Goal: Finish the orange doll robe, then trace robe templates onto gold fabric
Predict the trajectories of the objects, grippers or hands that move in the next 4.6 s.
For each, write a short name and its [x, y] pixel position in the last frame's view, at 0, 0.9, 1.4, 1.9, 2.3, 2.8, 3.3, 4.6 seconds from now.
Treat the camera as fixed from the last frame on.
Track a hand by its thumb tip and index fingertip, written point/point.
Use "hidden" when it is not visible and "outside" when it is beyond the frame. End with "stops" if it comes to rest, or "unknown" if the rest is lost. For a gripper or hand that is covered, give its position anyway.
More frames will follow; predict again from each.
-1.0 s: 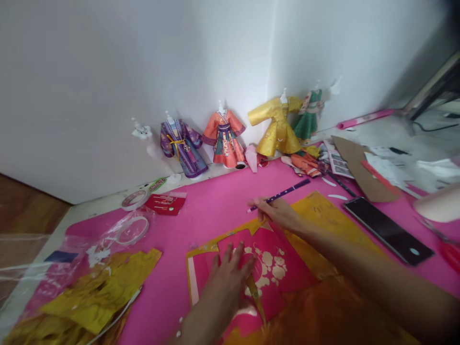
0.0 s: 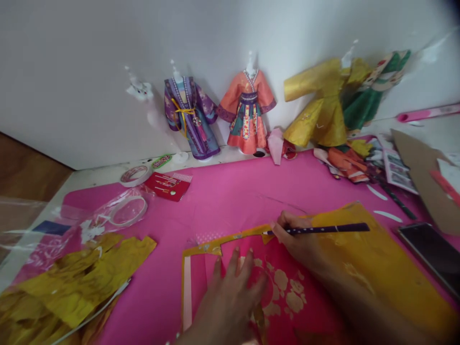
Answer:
dark purple pen: [316, 230] [315, 230] [315, 230] [315, 229] [324, 247] [315, 225] [311, 227] [311, 226]
left hand: [259, 334]/[265, 274] [263, 338]/[266, 275] [265, 341]/[265, 275] [260, 344]/[265, 275] [247, 340]/[265, 275] [259, 342]/[265, 274] outside/[265, 274] outside/[265, 275]
right hand: [273, 223]/[286, 235] [270, 224]/[282, 237] [271, 224]/[283, 236] [272, 224]/[284, 235] [273, 225]/[272, 230] [272, 225]/[281, 236] stops

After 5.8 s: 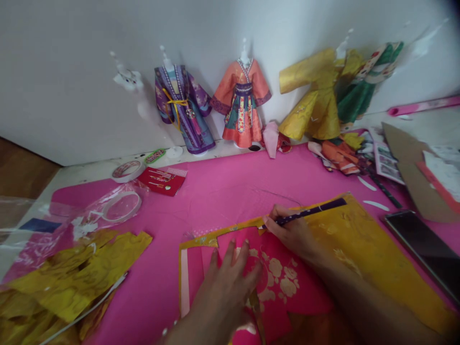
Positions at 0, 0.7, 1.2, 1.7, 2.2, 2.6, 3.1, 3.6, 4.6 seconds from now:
dark purple pen: [303, 214] [302, 213] [301, 214] [301, 214] [300, 214] [299, 214] [298, 213] [298, 213] [315, 213]
right hand: [265, 217]/[277, 228] [265, 218]/[276, 228] [265, 219]/[276, 229] [265, 219]/[276, 229] [264, 219]/[276, 230] [265, 220]/[277, 230] [265, 221]/[277, 231] [264, 221]/[277, 231] [273, 204]/[274, 212]

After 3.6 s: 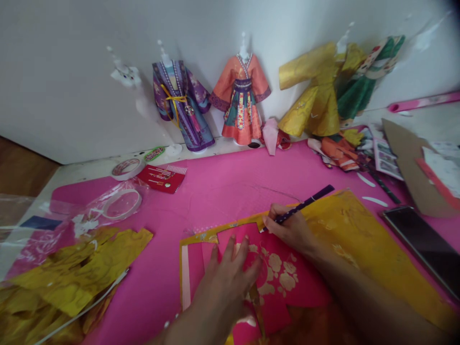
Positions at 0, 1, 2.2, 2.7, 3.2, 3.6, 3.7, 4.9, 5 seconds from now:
dark purple pen: [297, 209] [314, 209] [311, 261] [288, 296] [283, 286] [284, 286] [284, 287] [286, 276] [284, 275]
left hand: [253, 324]/[260, 256] [248, 325]/[261, 258] [253, 319]/[260, 255] [249, 309]/[258, 250] [257, 327]/[266, 257] [257, 336]/[266, 260] [257, 337]/[267, 260] [248, 326]/[270, 260] [245, 325]/[268, 259]
right hand: [263, 217]/[276, 227] [273, 201]/[273, 208] [291, 244]/[284, 231] [273, 295]/[276, 257] [272, 290]/[272, 252] [274, 290]/[273, 257] [274, 290]/[274, 260] [274, 293]/[265, 252] [273, 294]/[266, 252]

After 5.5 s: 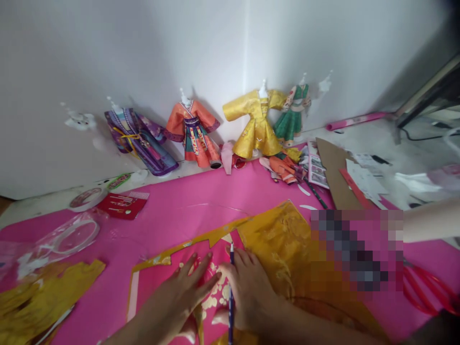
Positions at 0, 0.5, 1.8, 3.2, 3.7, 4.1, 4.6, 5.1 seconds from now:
dark purple pen: [232, 295] [226, 293] [247, 287] [256, 270] [251, 270] [251, 267] [254, 268] [251, 275]
left hand: outside/[218, 276] [185, 342]/[216, 277] [189, 339]/[225, 275] [204, 315]/[229, 281] [207, 317]/[229, 281] [211, 311]/[226, 284] [213, 311]/[229, 282] [211, 329]/[228, 282]
right hand: [216, 309]/[219, 268] [218, 305]/[215, 267] [232, 298]/[231, 263] [251, 283]/[238, 266] [248, 283]/[232, 262] [252, 281]/[233, 262] [244, 288]/[234, 262] [236, 296]/[230, 261]

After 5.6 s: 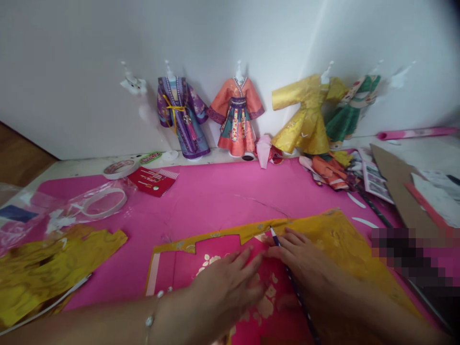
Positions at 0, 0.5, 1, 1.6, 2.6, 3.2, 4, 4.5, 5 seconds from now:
dark purple pen: [293, 283] [292, 272] [317, 249] [276, 201] [271, 207] stops
left hand: [239, 327]/[263, 282] [248, 318]/[268, 289] [251, 307]/[271, 292] [256, 311]/[271, 287] [255, 316]/[269, 286] [251, 310]/[269, 286] [251, 315]/[270, 286] [249, 309]/[269, 287] [251, 307]/[269, 288]
right hand: [275, 303]/[261, 258] [281, 297]/[263, 254] [277, 231]/[262, 220] [246, 224]/[252, 235] [244, 228]/[249, 238] stops

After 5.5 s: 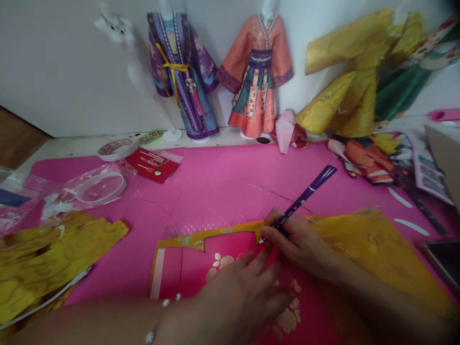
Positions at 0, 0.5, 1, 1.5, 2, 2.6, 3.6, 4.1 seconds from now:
left hand: [265, 315]/[288, 293] [265, 320]/[291, 293] [263, 319]/[290, 293] [262, 323]/[290, 292] [263, 318]/[291, 292] [263, 324]/[290, 293] [263, 319]/[286, 293] [260, 327]/[286, 296]
right hand: [263, 227]/[267, 238] [264, 225]/[268, 237] [265, 225]/[269, 237] [266, 225]/[269, 236] [263, 227]/[269, 237] [266, 224]/[271, 237] [266, 224]/[269, 235] [270, 221]/[273, 232]

